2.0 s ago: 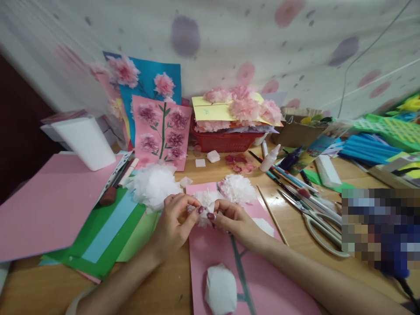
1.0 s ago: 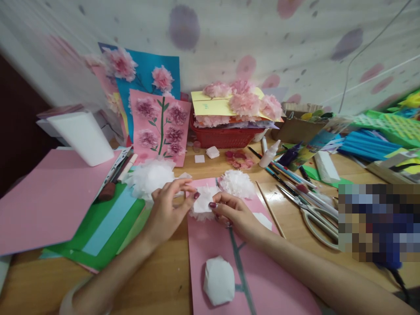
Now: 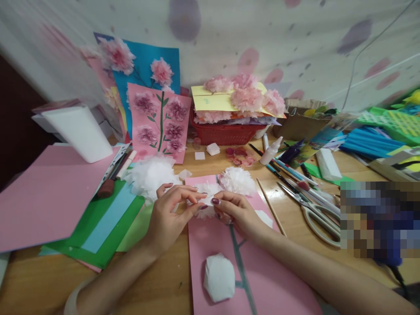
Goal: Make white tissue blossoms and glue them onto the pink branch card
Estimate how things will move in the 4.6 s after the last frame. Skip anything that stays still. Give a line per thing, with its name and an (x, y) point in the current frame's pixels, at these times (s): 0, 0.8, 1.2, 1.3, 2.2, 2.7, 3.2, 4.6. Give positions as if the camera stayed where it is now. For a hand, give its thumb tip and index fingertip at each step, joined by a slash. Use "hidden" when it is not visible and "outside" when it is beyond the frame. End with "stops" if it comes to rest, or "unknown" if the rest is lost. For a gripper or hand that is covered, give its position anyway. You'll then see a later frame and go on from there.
blue hot glue gun: (385, 225) (385, 225) (385, 225) (385, 225) (385, 225) (385, 225) (385, 225) (405, 230)
small stack of white tissue squares: (207, 199) (205, 203) (203, 199) (203, 199) (203, 199) (209, 196) (221, 158) (223, 163)
single white tissue square: hidden (201, 197) (160, 166) (159, 168) (170, 182) (141, 169) hidden hidden
left hand: (201, 201)/(195, 207) (196, 196)/(196, 200) (166, 170)/(162, 171) (167, 171)/(163, 168) (181, 179)/(182, 177) (148, 165)/(142, 164) (146, 169)/(147, 164) (203, 273)/(211, 230)
right hand: (212, 201)/(213, 209) (210, 204)/(214, 212) (211, 201)/(216, 211) (211, 201)/(216, 211) (211, 200)/(214, 210) (214, 200)/(217, 202) (215, 155)/(225, 159) (382, 236)/(399, 249)

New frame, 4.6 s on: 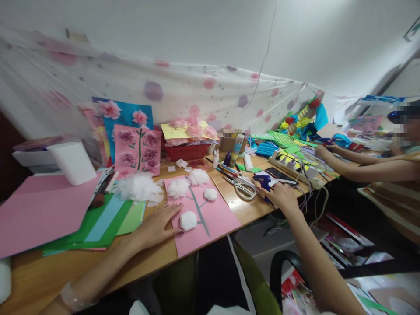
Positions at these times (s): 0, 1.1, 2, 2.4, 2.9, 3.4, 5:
blue hot glue gun: (265, 180) (221, 176) (212, 177) (210, 176) (208, 178) (208, 180) (215, 174)
left hand: (181, 230)/(184, 207) (187, 229)/(188, 208) stops
right hand: (260, 186)/(270, 191) (215, 177)/(225, 189) (208, 180)/(218, 187) (206, 180)/(217, 189) (204, 182)/(215, 190) (204, 186)/(213, 193) (210, 178)/(220, 189)

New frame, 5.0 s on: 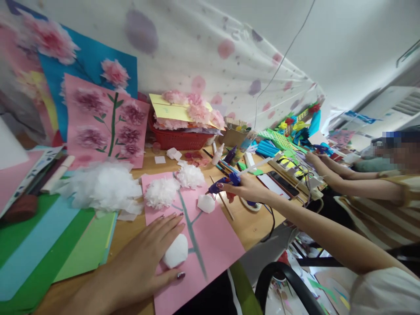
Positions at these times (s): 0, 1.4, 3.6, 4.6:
blue hot glue gun: (227, 182) (218, 185) (230, 198) (229, 201)
left hand: (179, 270)/(185, 225) (182, 268)/(186, 225) (171, 266)/(181, 232) (170, 266)/(181, 226)
right hand: (219, 185)/(229, 199) (209, 195)/(217, 200) (220, 203)/(220, 208) (220, 208)/(223, 212)

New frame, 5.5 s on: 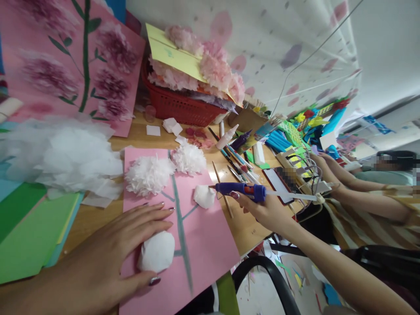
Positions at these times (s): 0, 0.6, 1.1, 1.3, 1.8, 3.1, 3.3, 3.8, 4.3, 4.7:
pink branch card: (179, 223) (179, 223) (179, 223) (179, 223) (179, 223) outside outside (186, 231) (185, 184) (186, 181)
blue hot glue gun: (244, 191) (246, 194) (277, 202) (304, 187) (284, 184) stops
thin wooden stick: (223, 192) (223, 192) (223, 192) (223, 192) (223, 192) (248, 196) (251, 199) (240, 211) (246, 225) (230, 239)
left hand: (155, 266)/(169, 222) (155, 267)/(169, 222) (147, 267)/(165, 223) (142, 267)/(164, 224) (148, 254)/(161, 228) unknown
right hand: (232, 194)/(230, 200) (236, 191)/(240, 212) (273, 195)/(268, 215) (299, 181)/(290, 195) (283, 190)/(289, 203) (256, 196)/(251, 204) (254, 209)/(252, 215) (243, 220)/(250, 236) (248, 237)/(255, 252) (236, 254)/(250, 268)

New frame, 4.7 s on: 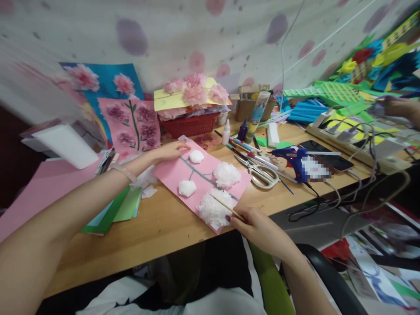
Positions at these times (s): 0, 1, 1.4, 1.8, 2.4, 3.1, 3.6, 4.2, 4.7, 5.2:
blue hot glue gun: (295, 158) (290, 157) (293, 154) (199, 188) (196, 187) (196, 187) (200, 186) (206, 171) (205, 171) (205, 167)
thin wooden stick: (227, 208) (299, 157) (265, 175) (217, 199) (208, 197) (208, 198) (210, 196) (212, 159) (203, 155) (203, 152)
left hand: (186, 152)/(191, 150) (153, 180)/(163, 173) (163, 186)/(172, 180) (164, 187)/(173, 179) (165, 189)/(172, 180) (167, 191)/(172, 179) (167, 192)/(172, 179) (168, 194)/(170, 181) (173, 196)/(167, 179) (173, 196)/(168, 179)
right hand: (230, 217)/(242, 227) (279, 161)/(291, 162) (277, 159)/(286, 156) (193, 197)/(202, 193) (188, 197)/(198, 193) (190, 196)/(198, 192) (194, 193)/(202, 190) (197, 172)/(207, 179) (198, 169)/(203, 174) (198, 166)/(201, 167)

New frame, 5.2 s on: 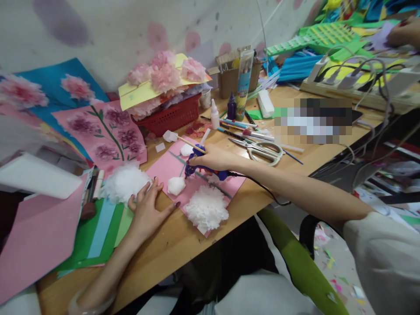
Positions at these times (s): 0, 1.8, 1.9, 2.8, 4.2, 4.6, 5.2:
blue hot glue gun: (199, 161) hidden (304, 121) (315, 135) stops
thin wooden stick: (191, 144) hidden hidden outside hidden hidden (245, 236)
left hand: (173, 200)/(164, 183) (175, 197)/(159, 181) (176, 198)/(159, 181) (175, 200)/(162, 181) (196, 219)/(192, 207) (217, 284)/(251, 253) (246, 214)/(247, 236)

